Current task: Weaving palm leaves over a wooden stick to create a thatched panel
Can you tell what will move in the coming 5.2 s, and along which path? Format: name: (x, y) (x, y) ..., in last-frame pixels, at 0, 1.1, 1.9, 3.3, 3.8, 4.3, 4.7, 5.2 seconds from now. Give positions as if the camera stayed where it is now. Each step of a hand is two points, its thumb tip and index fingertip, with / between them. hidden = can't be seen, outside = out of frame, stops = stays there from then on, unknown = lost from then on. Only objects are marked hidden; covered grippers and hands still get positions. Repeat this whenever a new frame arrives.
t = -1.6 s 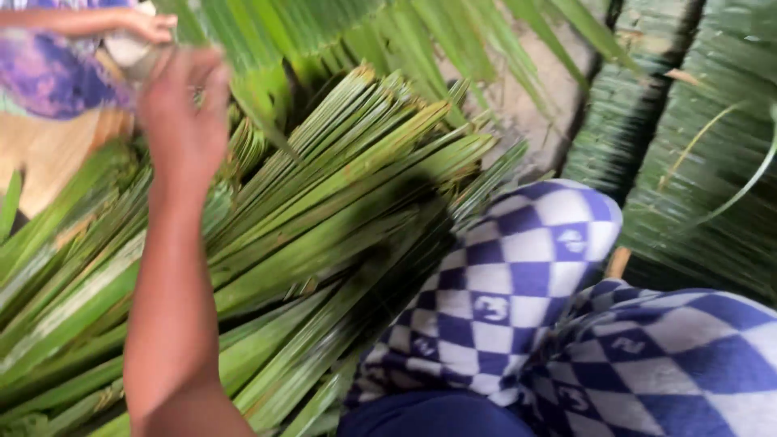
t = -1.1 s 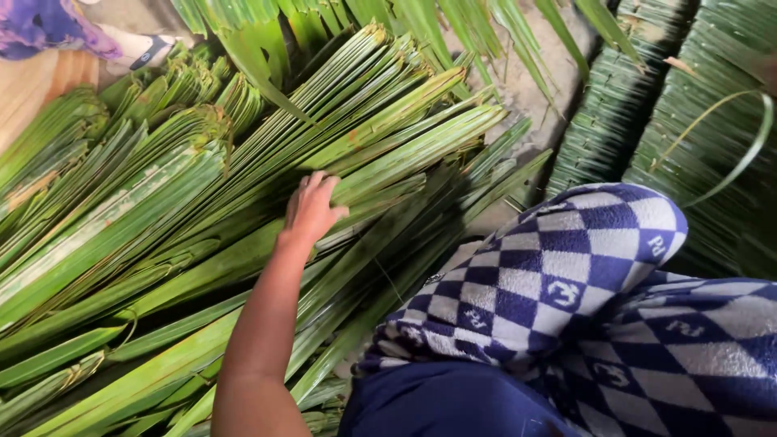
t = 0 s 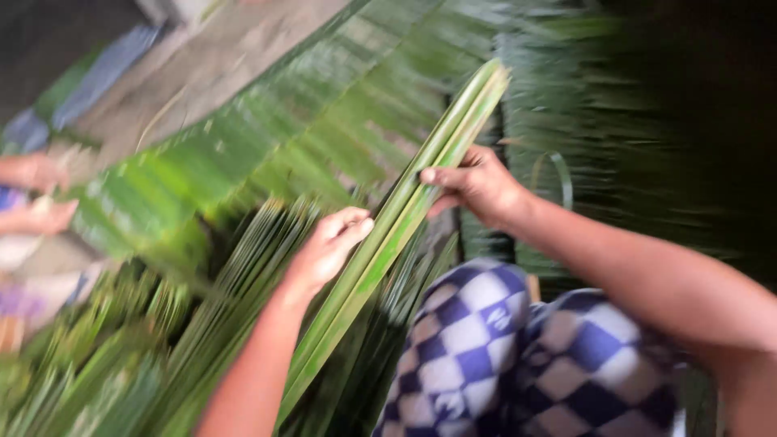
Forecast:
olive-green palm leaf: (395, 225) (622, 304) (600, 320) (570, 315) (555, 310) (560, 310) (579, 316) (680, 314)
left hand: (372, 230)/(373, 226) (613, 290)/(598, 292) (575, 326)/(546, 303) (546, 315)/(520, 297) (568, 351)/(533, 308) (560, 312)/(541, 311) (558, 306)/(543, 302) (572, 304)/(559, 300)
right hand: (428, 177)/(431, 168) (650, 312)/(645, 309) (652, 325)/(656, 334) (573, 305)/(571, 312) (577, 311)/(569, 313) (574, 305)/(572, 315) (609, 332)/(564, 322) outside

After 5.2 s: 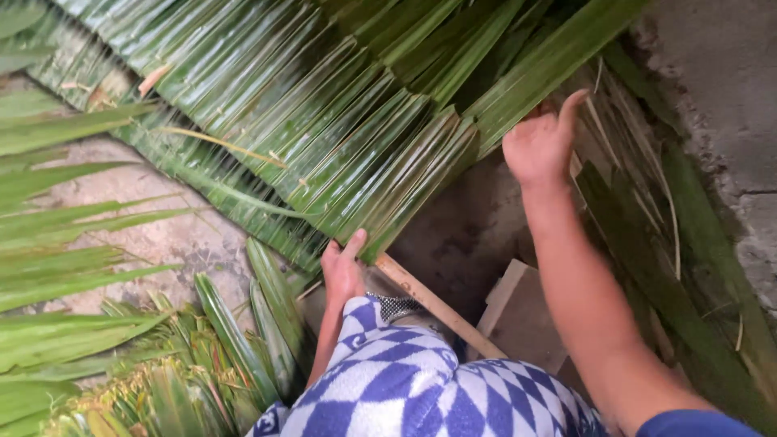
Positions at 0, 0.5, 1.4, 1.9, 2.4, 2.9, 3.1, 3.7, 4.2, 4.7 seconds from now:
olive-green palm leaf: (443, 164) (435, 173) (422, 165) (428, 167) (431, 167) (427, 167) (424, 171) (424, 167) (425, 172) (425, 165)
left hand: (363, 232)/(356, 232) (365, 232)/(357, 239) (347, 233)/(354, 246) (337, 208)/(335, 208) (338, 208)/(335, 207) (348, 209)/(337, 207) (348, 208)/(340, 208) (363, 245)/(358, 249) (348, 220)/(348, 227) (319, 217)/(302, 218)
right hand: (579, 102)/(530, 99) (377, 207)/(394, 213) (366, 198)/(377, 198) (368, 201)/(376, 197) (375, 207)/(382, 199) (369, 208)/(377, 204) (355, 212)/(371, 204) stops

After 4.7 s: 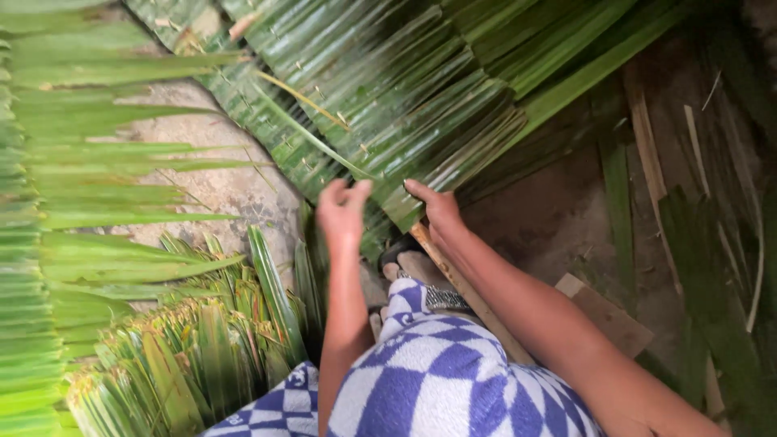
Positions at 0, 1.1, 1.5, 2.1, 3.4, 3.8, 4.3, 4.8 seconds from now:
thin stitching strip: (285, 115) (468, 260) (491, 260) (451, 243) (473, 228) (458, 225) (457, 227) (440, 215)
thatched leaf panel on wooden stick: (370, 73) (370, 73) (370, 73) (370, 73) (376, 97) (377, 102) (380, 105) (386, 98)
left hand: (364, 182)/(346, 181) (387, 184)/(387, 185) (389, 179)/(390, 183) (396, 187)/(392, 190) (387, 195)/(388, 193) (388, 199)/(391, 198) (389, 204)/(395, 201) (406, 199)/(404, 200)
right hand: (403, 186)/(420, 178) (403, 187)/(412, 195) (399, 187)/(413, 184) (411, 188)/(420, 190) (405, 185)/(405, 183) (408, 191)/(409, 187) (403, 185)/(411, 187) (405, 183)/(415, 189)

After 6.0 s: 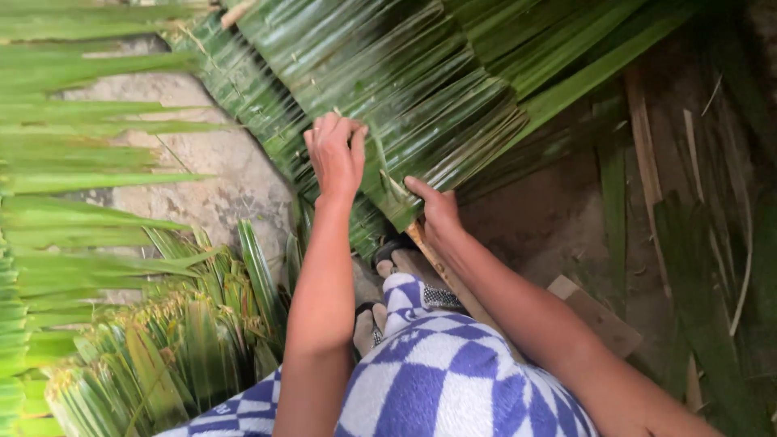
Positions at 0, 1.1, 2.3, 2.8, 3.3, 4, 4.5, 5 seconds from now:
dark green palm leaf: hidden hidden hidden hidden outside outside (118, 407) (251, 315)
thin stitching strip: (379, 152) (403, 132) (367, 134) stops
thatched leaf panel on wooden stick: (376, 67) (376, 87) (182, 103) stops
left hand: (368, 134)/(360, 131) (418, 214)/(413, 230) (398, 264)/(383, 239) outside outside outside outside/(81, 414) outside
right hand: (403, 184)/(422, 179) (408, 180)/(417, 187) (482, 186)/(482, 197) unknown

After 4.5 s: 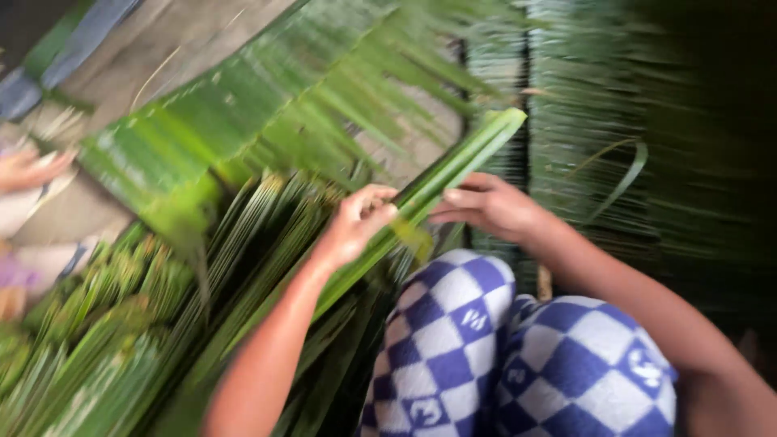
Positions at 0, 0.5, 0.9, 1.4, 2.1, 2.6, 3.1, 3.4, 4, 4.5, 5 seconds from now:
dark green palm leaf: (407, 209) (475, 226) (477, 241) (482, 226) (495, 215) (524, 215) (588, 249) (508, 283) (502, 267) (508, 264) (511, 260)
bright green palm leaf: hidden hidden (232, 263) (339, 167) (508, 231) (536, 236) (592, 268) (510, 299) (505, 282) (511, 279) (514, 275)
left hand: (387, 211)/(388, 199) (259, 212)/(263, 206) (238, 267)/(234, 264) (341, 169)/(329, 159) (496, 214)/(490, 212) (535, 216)/(525, 210) (584, 259)/(564, 245) (505, 286)/(490, 275) (493, 267)/(484, 261) (502, 268)/(491, 261) (532, 292)/(510, 260)
right hand: (446, 193)/(436, 189) (525, 190)/(519, 188) (512, 221)/(509, 213) (490, 223)/(487, 215) (504, 230)/(505, 229) (555, 216)/(552, 222) (683, 257)/(680, 267) (574, 294)/(573, 312) (566, 278)/(563, 287) (539, 262)/(537, 271) (526, 269)/(529, 274)

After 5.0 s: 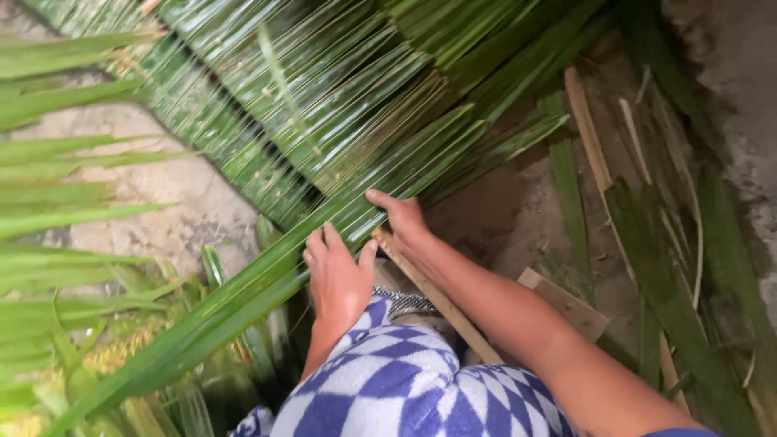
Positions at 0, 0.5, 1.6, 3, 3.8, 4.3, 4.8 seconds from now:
dark green palm leaf: (338, 209) (349, 215) (429, 138) (435, 135) (435, 139) (433, 149) (435, 149)
bright green palm leaf: (352, 225) (368, 221) (441, 149) (445, 149) (449, 159) stops
left hand: (371, 246)/(326, 227) (377, 200)/(354, 216) (356, 199)/(359, 193) (345, 202)/(360, 202) (355, 208)/(362, 214) (361, 206)/(363, 204) (372, 231)/(375, 245)
right hand: (364, 197)/(379, 189) (374, 191)/(382, 192) (572, 55)/(537, 27) (376, 184)/(395, 181) (385, 208)/(393, 217) (377, 186)/(390, 186) (381, 199)/(392, 189)

